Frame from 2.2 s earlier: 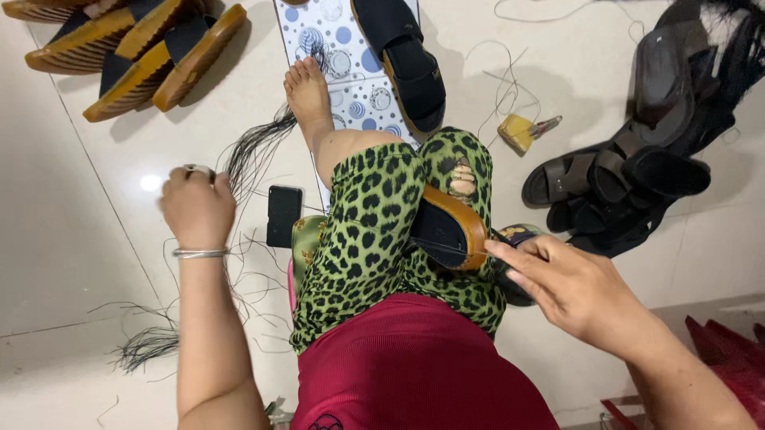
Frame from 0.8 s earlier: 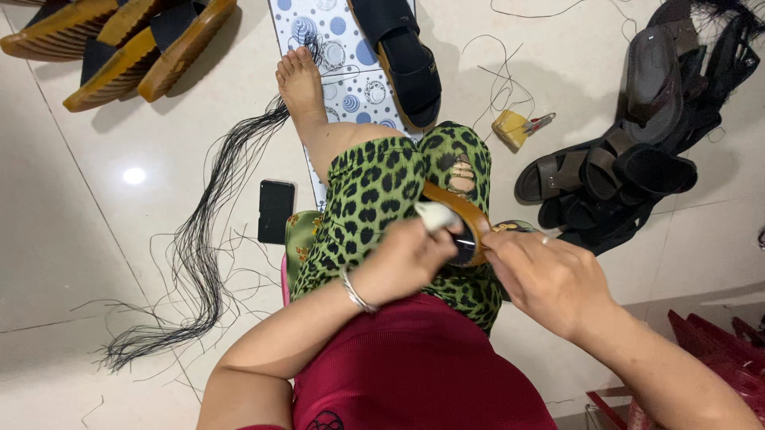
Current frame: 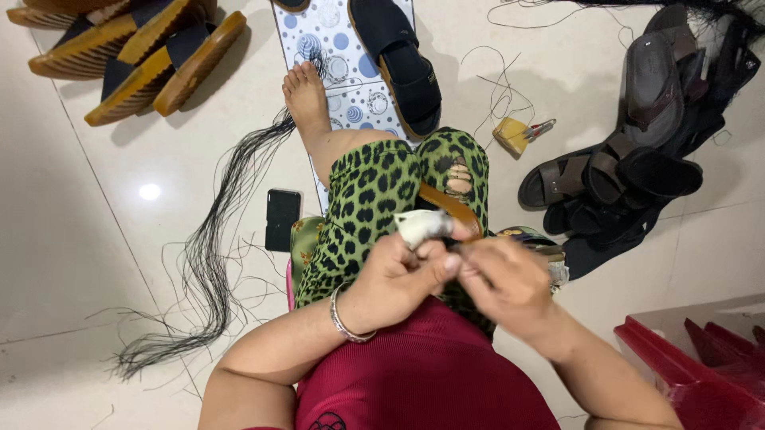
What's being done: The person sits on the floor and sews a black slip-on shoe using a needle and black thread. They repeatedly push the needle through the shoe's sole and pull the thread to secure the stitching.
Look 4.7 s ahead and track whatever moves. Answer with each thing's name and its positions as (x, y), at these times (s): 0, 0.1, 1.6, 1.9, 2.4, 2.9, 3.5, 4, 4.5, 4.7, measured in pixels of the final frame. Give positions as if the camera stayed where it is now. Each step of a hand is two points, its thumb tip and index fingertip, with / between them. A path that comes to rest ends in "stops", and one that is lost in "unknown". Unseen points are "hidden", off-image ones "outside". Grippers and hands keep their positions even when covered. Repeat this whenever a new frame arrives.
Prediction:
sewing needle awl with handle: hidden hidden (500, 241) (505, 242) (516, 236) (466, 239) (465, 241) (530, 272) (704, 165) hidden
black sewing thread: (457, 248) (480, 243) (421, 239) (444, 237) hidden hidden hidden (484, 245) (477, 238) (473, 236)
left hand: (448, 255)/(457, 229) (429, 244)/(440, 227) (242, 174)/(226, 179) (445, 243)/(426, 180) (474, 265)/(457, 201) (474, 262)/(452, 202) (447, 241)/(450, 236) (443, 240)/(438, 235) (410, 252)/(403, 253) (413, 256)/(425, 254)
right hand: (471, 253)/(472, 245) (530, 222)/(531, 224) (512, 266)/(475, 229) (514, 263)/(476, 236) (520, 260)/(481, 239) (488, 250)/(495, 242) (491, 252)/(477, 235) (496, 271)/(491, 288) (684, 154)/(676, 157) (569, 190)/(574, 165)

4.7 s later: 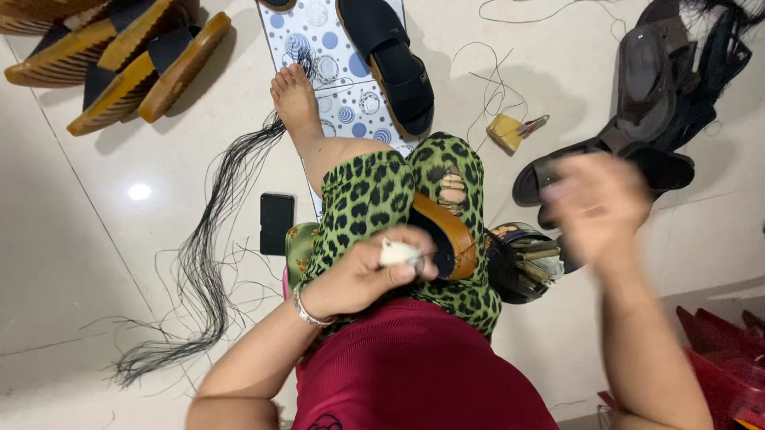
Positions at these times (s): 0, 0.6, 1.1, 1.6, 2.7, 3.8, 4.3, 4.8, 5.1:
black slip-on shoe with tan sole: (445, 235) (445, 235) (438, 236) (434, 214) (429, 206) (428, 208) stops
sewing needle awl with handle: hidden hidden hidden (494, 295) (511, 300) (533, 294) (523, 337) (724, 233) (514, 285)
black sewing thread: (469, 246) (436, 244) (373, 246) (379, 267) hidden hidden (472, 312) (468, 270) (477, 282)
left hand: (409, 270)/(421, 268) (312, 171)/(349, 191) (225, 216)/(237, 232) (175, 241)/(179, 256) (463, 311)/(466, 243) (444, 285)/(442, 272) (422, 273)/(425, 256) (402, 308)/(372, 320) (418, 303)/(445, 301)
right hand: (563, 198)/(568, 172) (511, 191)/(506, 231) (449, 254)/(459, 198) (462, 279)/(476, 255) (508, 319)/(482, 294) (546, 318)/(518, 290) (493, 339)/(476, 347) (713, 220)/(723, 209) (501, 270)/(517, 254)

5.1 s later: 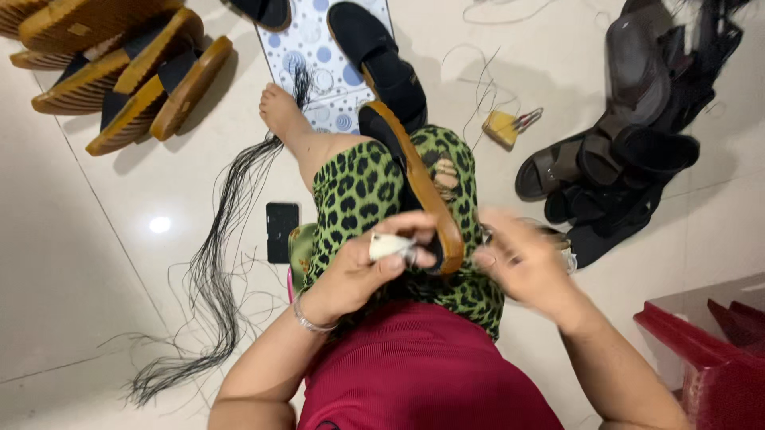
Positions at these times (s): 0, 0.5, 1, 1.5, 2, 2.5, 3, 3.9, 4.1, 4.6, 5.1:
sewing needle awl with handle: (507, 257) (506, 257) (506, 257) (506, 257) (444, 254) (462, 255) (450, 252) (493, 257) (500, 256) (446, 255) (546, 268)
black sewing thread: (464, 248) (446, 223) (278, 218) (319, 227) (370, 239) (432, 253) (429, 250) hidden hidden hidden (492, 257)
left hand: (399, 262)/(428, 261) (298, 180)/(332, 196) (226, 197)/(232, 211) (454, 277)/(431, 206) (451, 269)/(433, 202) (431, 284)/(433, 272) (395, 274)/(405, 270) (449, 280)/(438, 272) (440, 278)/(424, 291) (445, 273)/(431, 282) (426, 254)/(432, 237)
right hand: (492, 243)/(507, 225) (513, 206)/(505, 246) (515, 266)/(495, 224) (503, 278)/(469, 252) (464, 263)/(464, 249) (471, 260)/(465, 243) (467, 256)/(465, 248) (494, 265)/(470, 256) (495, 266)/(469, 257) (466, 255)/(476, 256) (563, 286)/(526, 249)

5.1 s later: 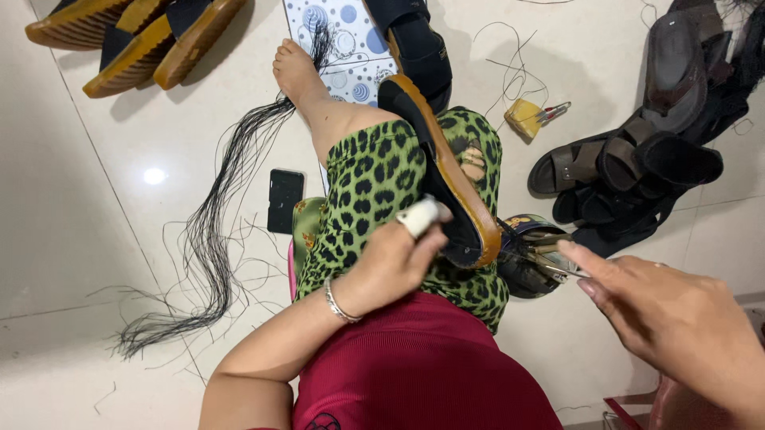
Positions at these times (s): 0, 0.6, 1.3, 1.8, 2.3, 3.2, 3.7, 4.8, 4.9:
sewing needle awl with handle: (569, 271) (549, 265) hidden hidden hidden (521, 258) (468, 255) (534, 299) (497, 292)
black sewing thread: (514, 253) (497, 252) (490, 254) (472, 267) (482, 246) hidden hidden (480, 278) (465, 271)
left hand: (444, 243)/(453, 225) (458, 240)/(451, 229) (419, 265)/(429, 254) (331, 204)/(373, 199) (336, 197)/(389, 170) (473, 280)/(457, 202) (457, 273)/(446, 230) (438, 254)/(443, 234) (429, 255)/(438, 238)
right hand: (584, 291)/(551, 249) (517, 256)/(510, 254) (572, 233)/(562, 237) (489, 277)/(486, 243) (528, 232)/(514, 262) (524, 277)/(484, 254) (480, 260)/(476, 246) (496, 297)/(472, 289) (474, 278)/(460, 265)

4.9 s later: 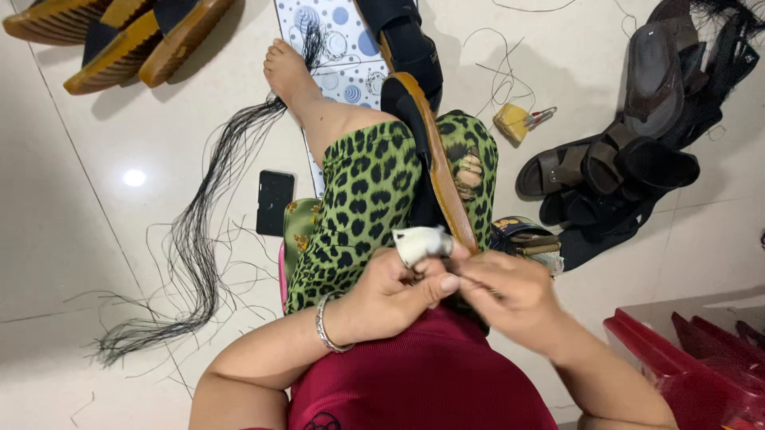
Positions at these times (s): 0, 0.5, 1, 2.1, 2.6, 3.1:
black slip-on shoe with tan sole: (430, 170) (430, 170) (430, 170) (475, 142) (458, 155) (438, 159)
sewing needle awl with handle: (490, 290) hidden hidden (513, 232) (503, 241) (485, 243)
black sewing thread: (459, 270) (463, 254) (457, 247) hidden hidden hidden
left hand: (424, 254)/(432, 237) (401, 261)/(431, 264) (276, 153)/(312, 178) unknown
right hand: (468, 277)/(455, 264) (528, 221)/(524, 195) (520, 206)/(507, 250) (491, 214)/(516, 180) (474, 222)/(496, 188) (457, 225)/(473, 191)

